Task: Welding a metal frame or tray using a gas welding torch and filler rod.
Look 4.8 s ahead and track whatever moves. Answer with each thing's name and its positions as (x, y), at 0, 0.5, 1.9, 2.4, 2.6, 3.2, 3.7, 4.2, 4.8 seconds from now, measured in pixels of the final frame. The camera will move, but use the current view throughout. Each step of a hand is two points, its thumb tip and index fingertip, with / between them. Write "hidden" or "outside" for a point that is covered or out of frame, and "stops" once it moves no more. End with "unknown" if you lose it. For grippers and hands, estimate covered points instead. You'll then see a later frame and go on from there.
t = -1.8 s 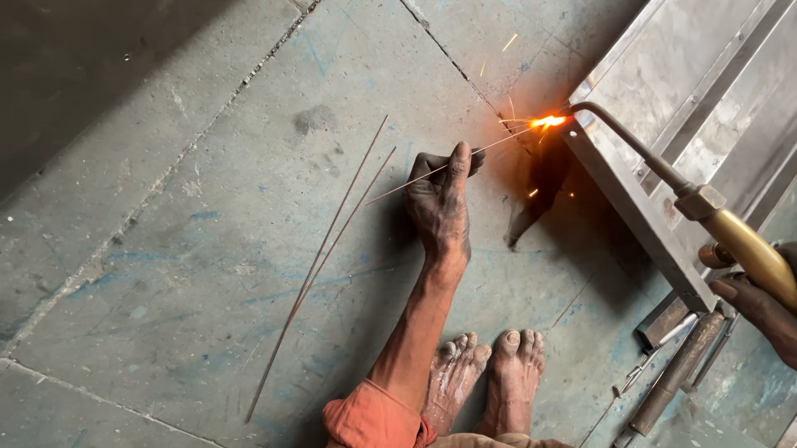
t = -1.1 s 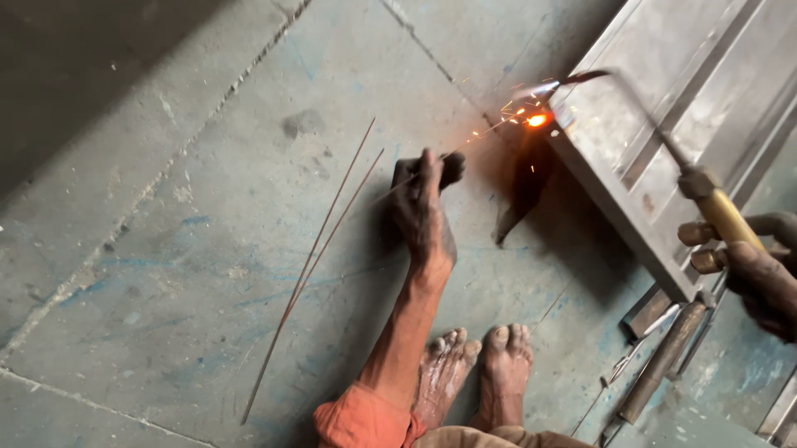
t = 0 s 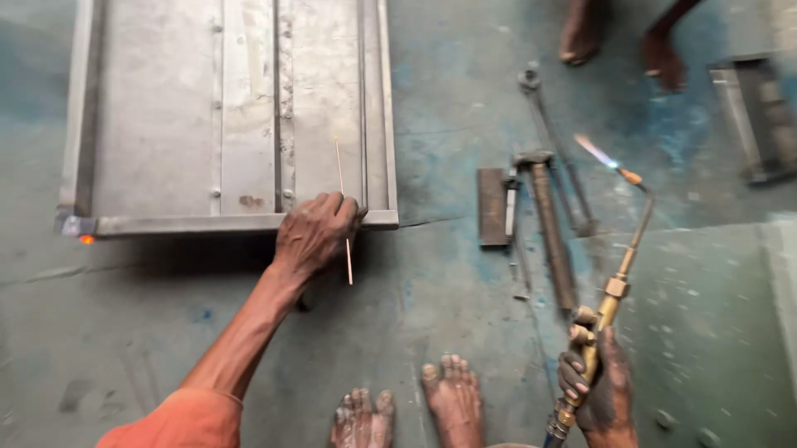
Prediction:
brass gas welding torch: (616, 287) (555, 241) hidden (632, 275) (625, 281) (523, 330) (509, 346) (497, 321) (495, 324)
thin filler rod: (344, 214) (388, 309) (406, 299) stops
long steel tray: (237, 106) (440, 106) stops
long iron tongs: (555, 149) (555, 149) (544, 103) (408, 82) (395, 103) (418, 108) (395, 117) (404, 115) (403, 121)
left hand: (361, 212)/(342, 216) (389, 327)/(399, 304) (515, 109)/(526, 108) (465, 112)/(439, 93) (445, 124)/(418, 120) (441, 104)/(411, 81) (404, 81)/(399, 91) (408, 72)/(406, 98) (406, 83)/(407, 95)
right hand: (612, 332)/(581, 317) (555, 278)/(528, 272) unknown

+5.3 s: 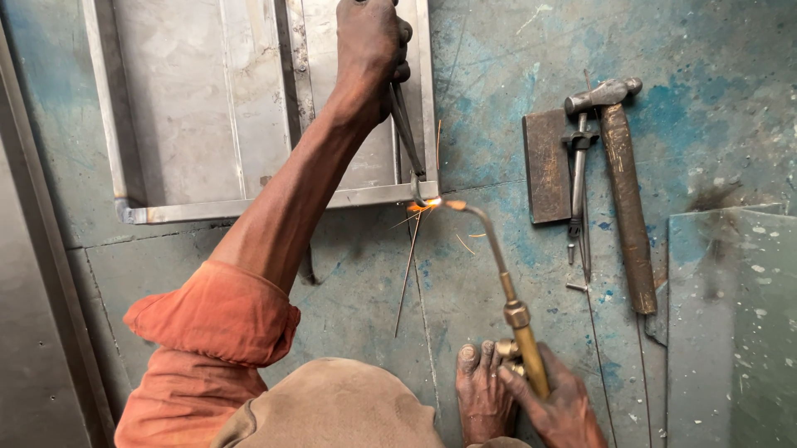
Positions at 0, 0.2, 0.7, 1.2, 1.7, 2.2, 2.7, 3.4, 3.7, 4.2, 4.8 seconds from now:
brass gas welding torch: (517, 314) (516, 320) (512, 319) (561, 319) (536, 309) (524, 309) (522, 310) (523, 311) (524, 311) (525, 311) (594, 307)
left hand: outside/(393, 14) outside/(392, 20) outside/(395, 21) outside/(388, 13) (383, 1)/(390, 18) (389, 4)/(398, 32) (393, 3)/(400, 41) (392, 16)/(403, 40) (397, 14)/(400, 37) (395, 13)/(397, 40) outside/(375, 16)
right hand: (506, 368)/(519, 357) (499, 394)/(496, 367) (494, 372)/(499, 351) (547, 366)/(544, 345) (528, 343)/(528, 337) (503, 357)/(515, 347) (514, 347)/(521, 342) (513, 350)/(520, 347) (513, 350)/(519, 345) (514, 352)/(522, 347) (567, 345)/(567, 337)

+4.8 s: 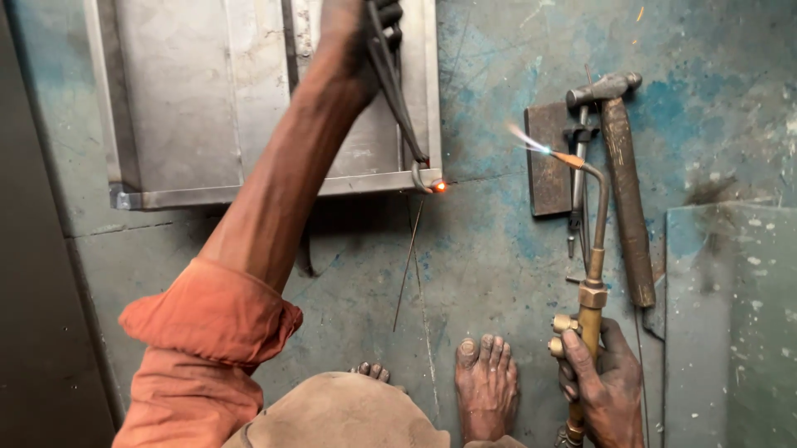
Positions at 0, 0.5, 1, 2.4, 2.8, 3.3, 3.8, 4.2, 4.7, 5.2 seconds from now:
brass gas welding torch: (593, 294) (605, 297) (608, 303) (598, 299) (603, 252) (637, 248) (681, 243) (644, 294) (614, 277) (580, 264)
thin filler rod: (407, 266) (407, 266) (407, 266) (407, 266) (407, 266) (424, 256) (441, 246) (524, 329) (557, 347) (465, 336)
long iron tongs: (379, 52) (378, 55) (366, 48) (134, 273) (203, 447) outside outside outside stops
left hand: outside/(376, 1) outside/(366, 9) outside (391, 397)/(394, 378) (344, 328)/(332, 311) (376, 247)/(368, 235) (419, 268)/(428, 250) (509, 362)/(513, 348) (543, 376)/(550, 365) (468, 351)/(474, 340)
right hand: (567, 331)/(565, 324) (579, 333)/(578, 330) (583, 340)/(581, 335) (575, 339)/(571, 326) (578, 300)/(575, 281) unknown

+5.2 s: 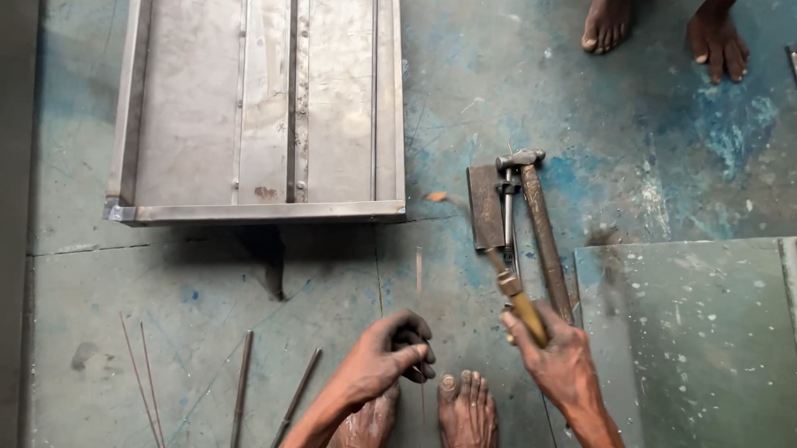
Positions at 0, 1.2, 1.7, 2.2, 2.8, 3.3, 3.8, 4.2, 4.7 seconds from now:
brass gas welding torch: (509, 285) (580, 273) (625, 288) (545, 312) (484, 305) (478, 306) (513, 288) (556, 325) (546, 322)
thin filler rod: (421, 333) (394, 305) stops
long iron tongs: (268, 404) (234, 434) (268, 407) stops
metal spark lighter: (508, 218) (508, 218) (506, 218) (428, 225) (406, 268) (416, 274) (425, 280) (469, 289) (469, 289)
left hand: (423, 350)/(428, 342) (246, 377)/(235, 364) (489, 262)/(504, 238) (421, 248)/(430, 212) (401, 322)/(420, 298) (430, 329)/(433, 301) (434, 339)/(441, 307) (560, 344)/(558, 346) (553, 342)/(520, 368)
right hand: (514, 318)/(525, 319) (528, 324)/(524, 315) (603, 328)/(589, 316) (538, 349)/(534, 350) (475, 349)/(483, 338) (470, 353)/(480, 343) (505, 355)/(501, 338) (556, 396)/(569, 352) (549, 388)/(562, 342)

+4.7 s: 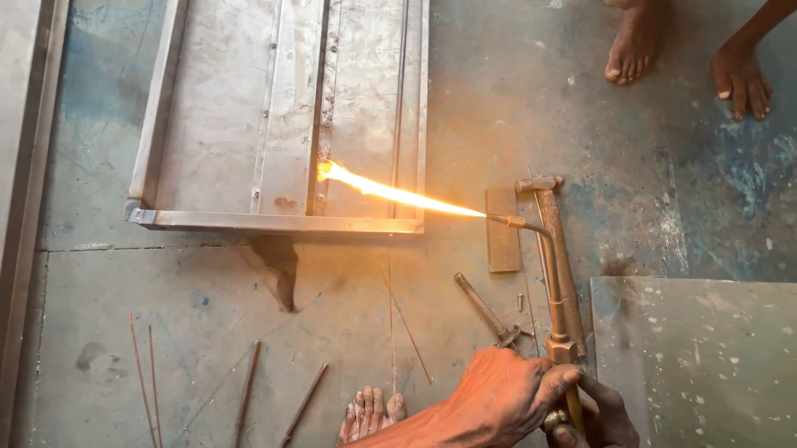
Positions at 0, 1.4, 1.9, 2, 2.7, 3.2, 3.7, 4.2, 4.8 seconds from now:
brass gas welding torch: (562, 350) (584, 352) (534, 338) (532, 333) (512, 333) (507, 333) stops
thin filler rod: (407, 329) (398, 319) (444, 299) (448, 306) (466, 289) (460, 290) stops
left hand: (575, 374)/(538, 398) (389, 328)/(407, 312) (417, 318)/(427, 299) (439, 321)/(444, 306) (463, 299)/(458, 290) (460, 302)/(454, 292) stops
right hand: (563, 419)/(579, 372) (575, 406)/(570, 385) (522, 379)/(530, 378) (532, 373)/(529, 371) (516, 359)/(518, 358) (510, 361)/(513, 359) stops

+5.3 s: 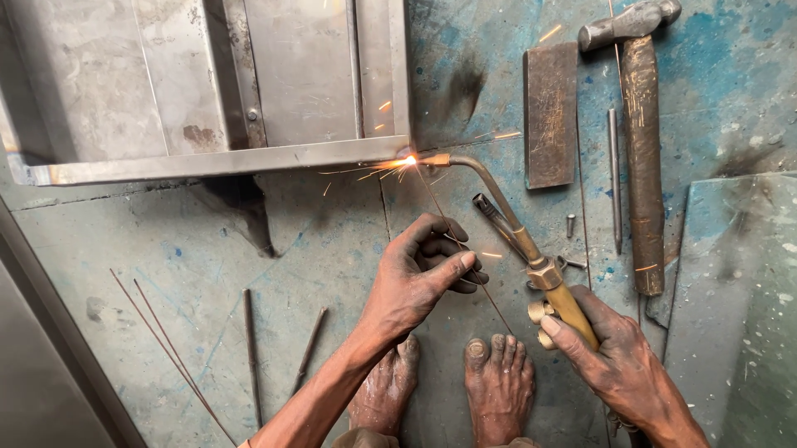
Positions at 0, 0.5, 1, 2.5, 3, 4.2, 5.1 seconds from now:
left hand: (469, 256)/(464, 238) (466, 255)/(461, 237) (465, 253)/(460, 237) (462, 251)/(457, 234) (464, 249)/(459, 236) (463, 245)/(464, 241) (459, 243)/(461, 239)
right hand: (541, 319)/(556, 305) (535, 320)/(556, 308) (528, 334)/(543, 305) (529, 331)/(544, 301) (526, 332)/(538, 290) (530, 336)/(545, 311) (528, 332)/(543, 309)

